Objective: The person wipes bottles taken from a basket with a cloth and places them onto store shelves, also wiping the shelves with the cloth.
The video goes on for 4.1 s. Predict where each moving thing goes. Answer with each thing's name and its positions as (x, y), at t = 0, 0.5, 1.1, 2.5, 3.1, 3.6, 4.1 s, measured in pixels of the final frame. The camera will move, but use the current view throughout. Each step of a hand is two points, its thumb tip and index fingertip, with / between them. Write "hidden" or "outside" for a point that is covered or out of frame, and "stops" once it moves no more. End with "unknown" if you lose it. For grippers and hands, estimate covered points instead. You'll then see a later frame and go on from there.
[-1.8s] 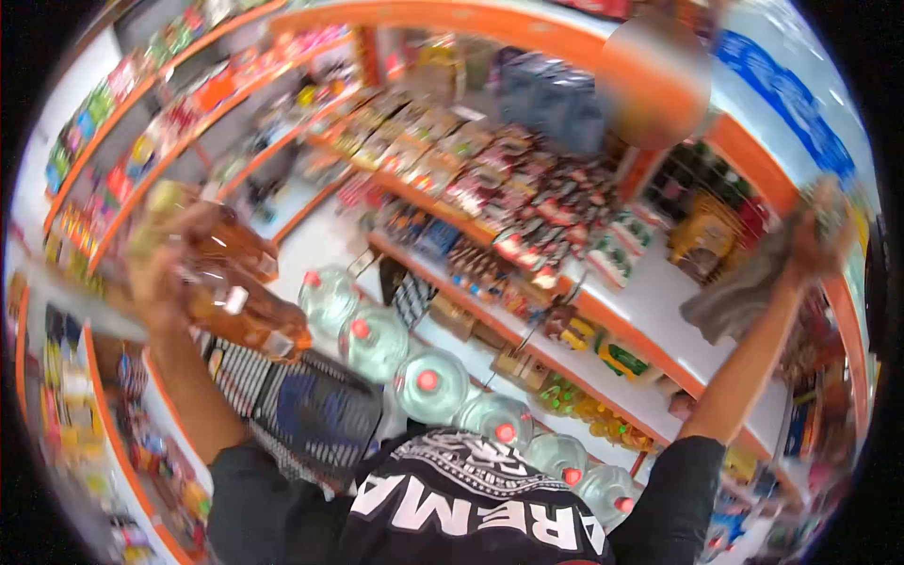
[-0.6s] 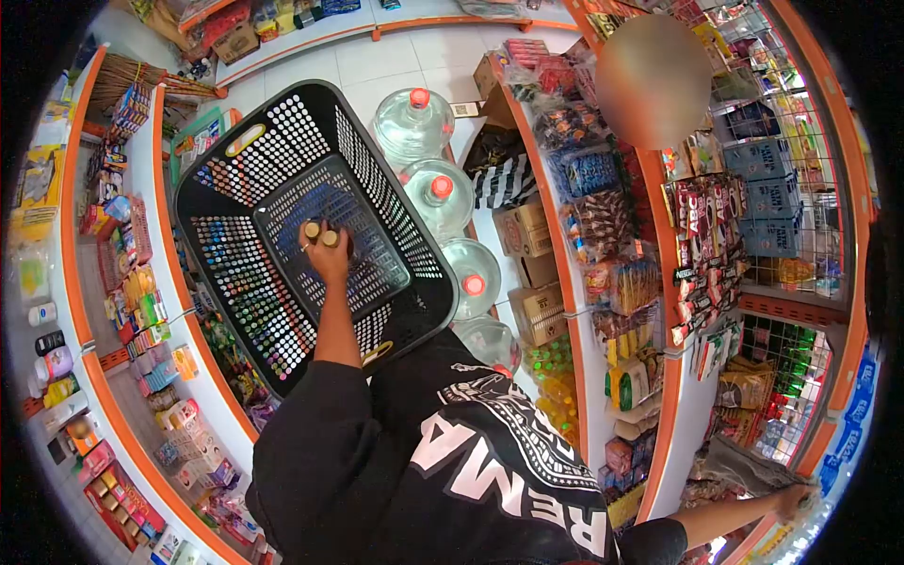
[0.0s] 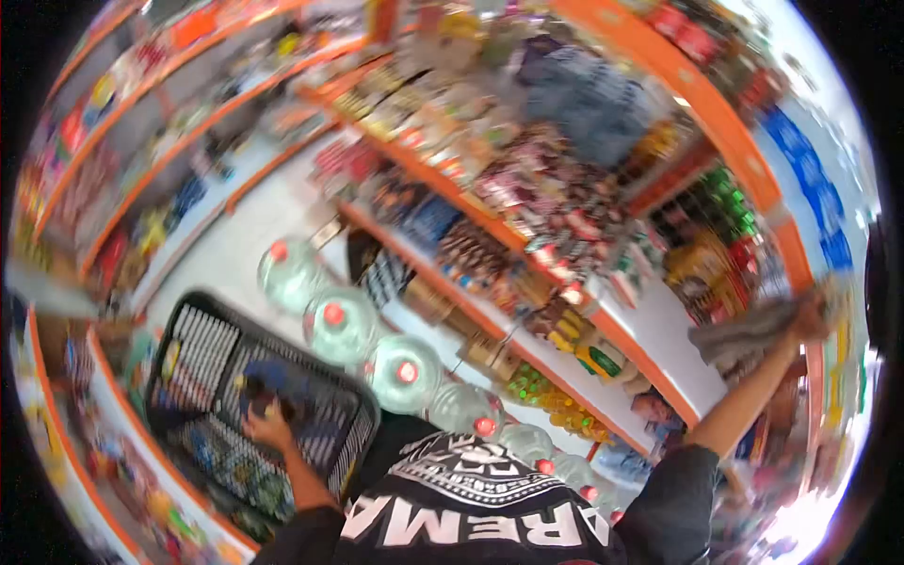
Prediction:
grey cloth: (749, 335) (771, 326) (799, 318) (805, 315) (804, 311) hidden hidden
brown tea bottle with gold cap: hidden (733, 67) (733, 67) (752, 85) (734, 73) hidden hidden
left hand: (272, 398)/(248, 404) (358, 139)/(334, 97) (797, 91)/(778, 63) (802, 82)/(795, 90) (798, 69)/(769, 44) unknown

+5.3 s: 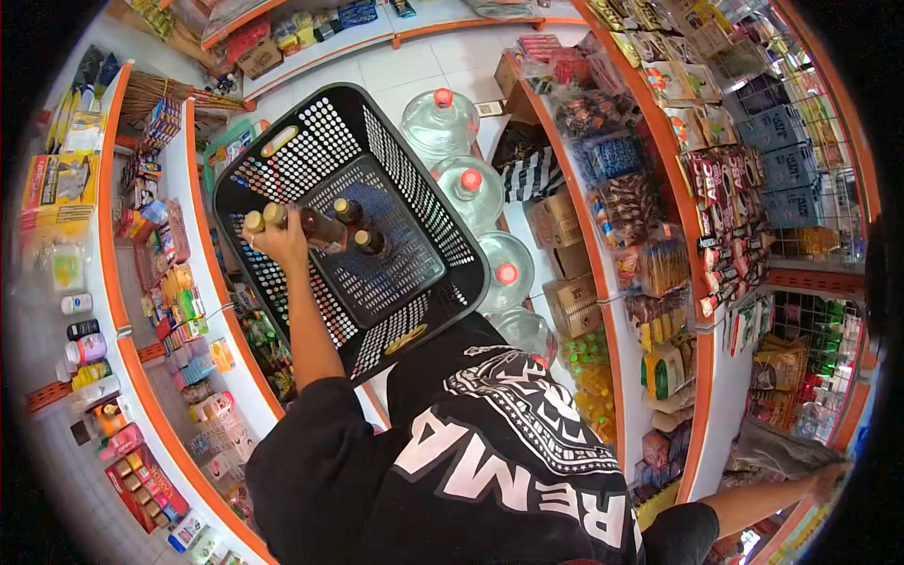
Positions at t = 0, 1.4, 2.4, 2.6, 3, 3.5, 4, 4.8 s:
grey cloth: (777, 452) (829, 387) (864, 330) (867, 307) (866, 287) hidden (869, 289) hidden
brown tea bottle with gold cap: (311, 226) (339, 240) hidden hidden hidden hidden hidden hidden
brown tea bottle with gold cap: (297, 237) hidden hidden (329, 228) stops
left hand: (289, 204)/(274, 208) (349, 227)/(336, 227) (412, 211)/(388, 202) (415, 216)/(391, 207) (421, 220)/(396, 212) (428, 222)/(404, 213) (416, 232)/(393, 224) (395, 251)/(373, 245)

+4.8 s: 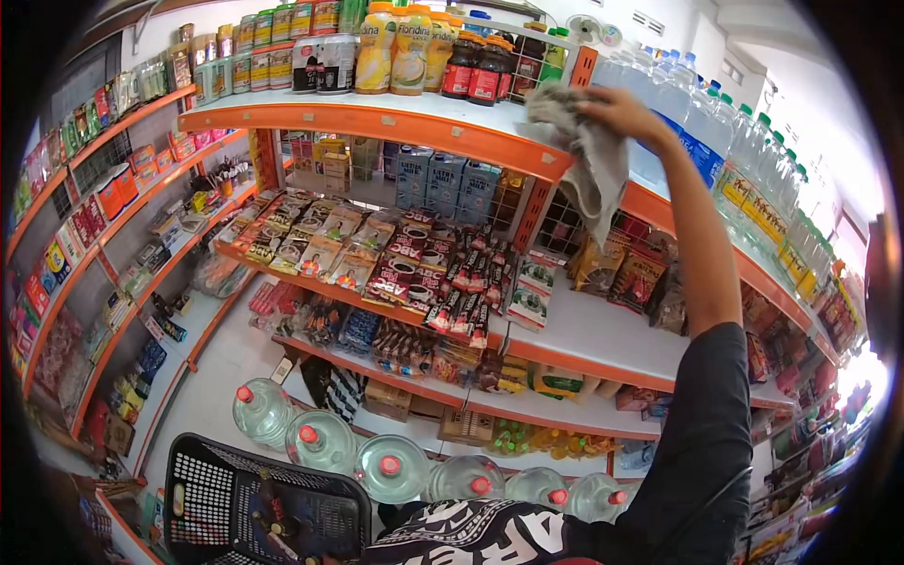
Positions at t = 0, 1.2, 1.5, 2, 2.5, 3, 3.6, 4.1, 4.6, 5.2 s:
grey cloth: (586, 148) (394, 437) (393, 455) (417, 428) (420, 412) (474, 442) (472, 374) (480, 369) (485, 355) (740, 258)
brown tea bottle with gold cap: hidden (356, 458) (382, 469) (394, 445) (380, 430) (416, 416) (466, 449) (458, 457) (460, 416) (527, 312)
left hand: (306, 518)/(293, 525) (372, 462)/(353, 451) (402, 460)/(383, 445) (403, 443)/(389, 433) (363, 415)/(355, 405) (364, 389)/(369, 368) (474, 438)/(447, 395) (453, 432)/(463, 418) (484, 425)/(447, 395) (518, 370)/(495, 298)
right hand: (584, 107)/(575, 96) (411, 428)/(401, 406) (403, 439)/(399, 423) (417, 412)/(417, 397) (429, 428)/(423, 397) (478, 427)/(445, 422) (463, 378)/(467, 352) (486, 371)/(472, 345) (488, 374)/(484, 358) (757, 255)/(751, 245)

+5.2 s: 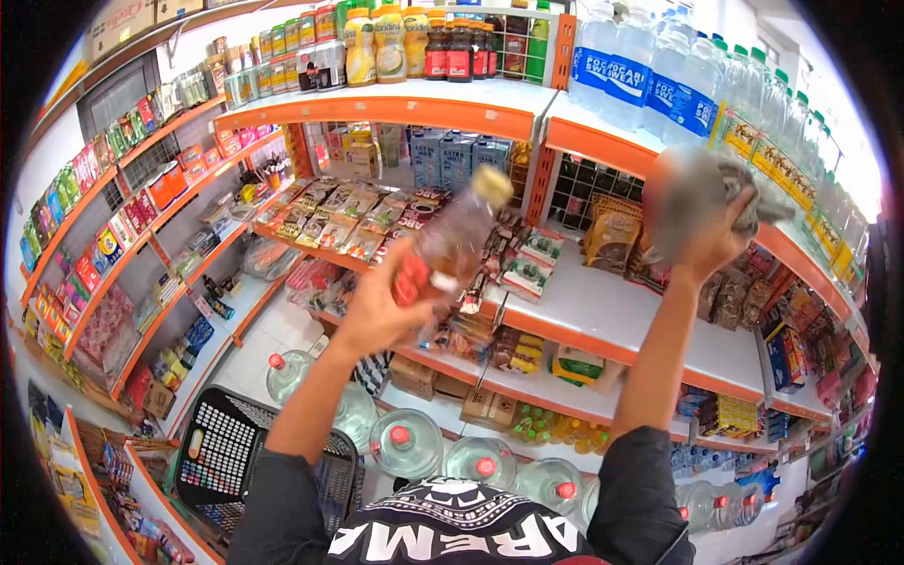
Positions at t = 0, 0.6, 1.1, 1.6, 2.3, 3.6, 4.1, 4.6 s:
grey cloth: (727, 198) (693, 149) (701, 157) (699, 155) (699, 157) (699, 157) (698, 157) (660, 192)
brown tea bottle with gold cap: (449, 251) (518, 27) (537, 51) (543, 53) stops
left hand: (436, 307)/(421, 238) (536, 30)/(504, 15) (558, 52)/(522, 32) (560, 56)/(518, 33) (559, 76)/(553, 71) (549, 74)/(541, 69) (540, 64)/(538, 53) (289, 119)/(282, 91)
right hand: (744, 189)/(743, 184) (703, 139)/(721, 141) (701, 145)/(721, 143) (702, 145)/(726, 141) stops

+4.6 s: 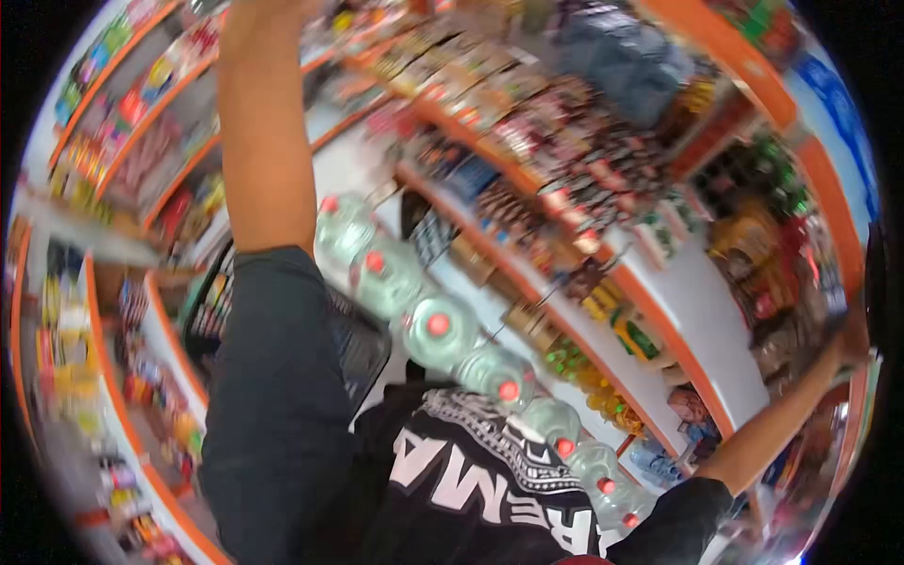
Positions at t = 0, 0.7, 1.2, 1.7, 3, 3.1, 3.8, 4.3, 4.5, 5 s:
grey cloth: (839, 289) (766, 275) (601, 257) (450, 286) (842, 427) (822, 450) (812, 414) hidden (868, 317) (866, 317)
brown tea bottle with gold cap: hidden (312, 344) (299, 334) (396, 287) (670, 335) (728, 294) (845, 360) hidden hidden (756, 8)

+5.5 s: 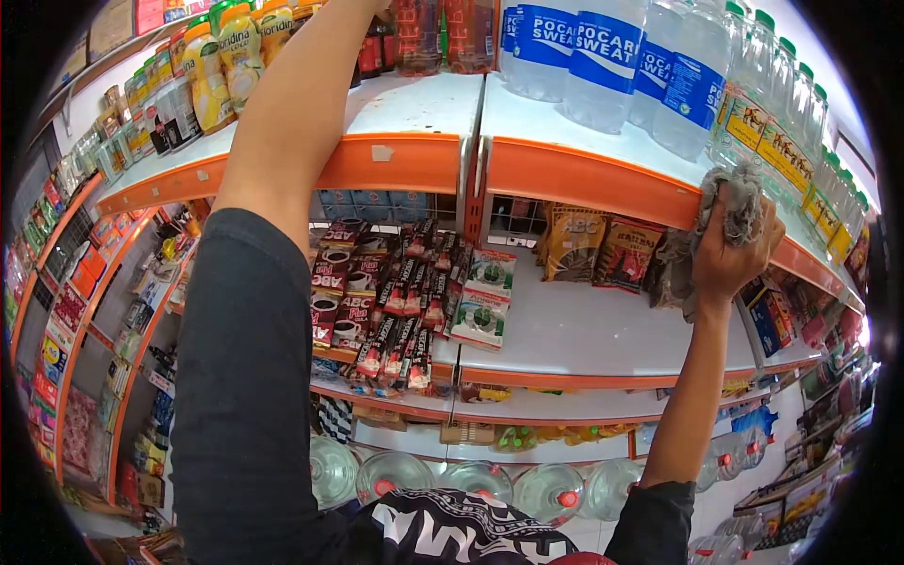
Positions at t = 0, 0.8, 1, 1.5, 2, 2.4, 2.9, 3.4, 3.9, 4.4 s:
grey cloth: (723, 215) (726, 218) (728, 215) (714, 225) (600, 342) (409, 408) (395, 430) (414, 454) (385, 515) (437, 519)
brown tea bottle with gold cap: hidden hidden hidden hidden hidden outside (273, 542) (249, 544) (286, 536) (358, 532)
left hand: outside (426, 4)/outside (426, 6)/(419, 2) (178, 118)/(226, 89) (262, 532)/(263, 529) (290, 551)/(285, 551) (281, 520)/(271, 518) (230, 554)/(233, 549) (228, 535)/(236, 512) (349, 498)/(312, 469)
right hand: (723, 187)/(738, 185) (722, 188)/(741, 185) (723, 188)/(740, 185) (725, 187)/(744, 185) (625, 287)/(646, 275) (398, 384)/(416, 364) (396, 408)/(405, 393) (406, 437)/(408, 432) (369, 496)/(367, 491) (419, 487)/(415, 480)

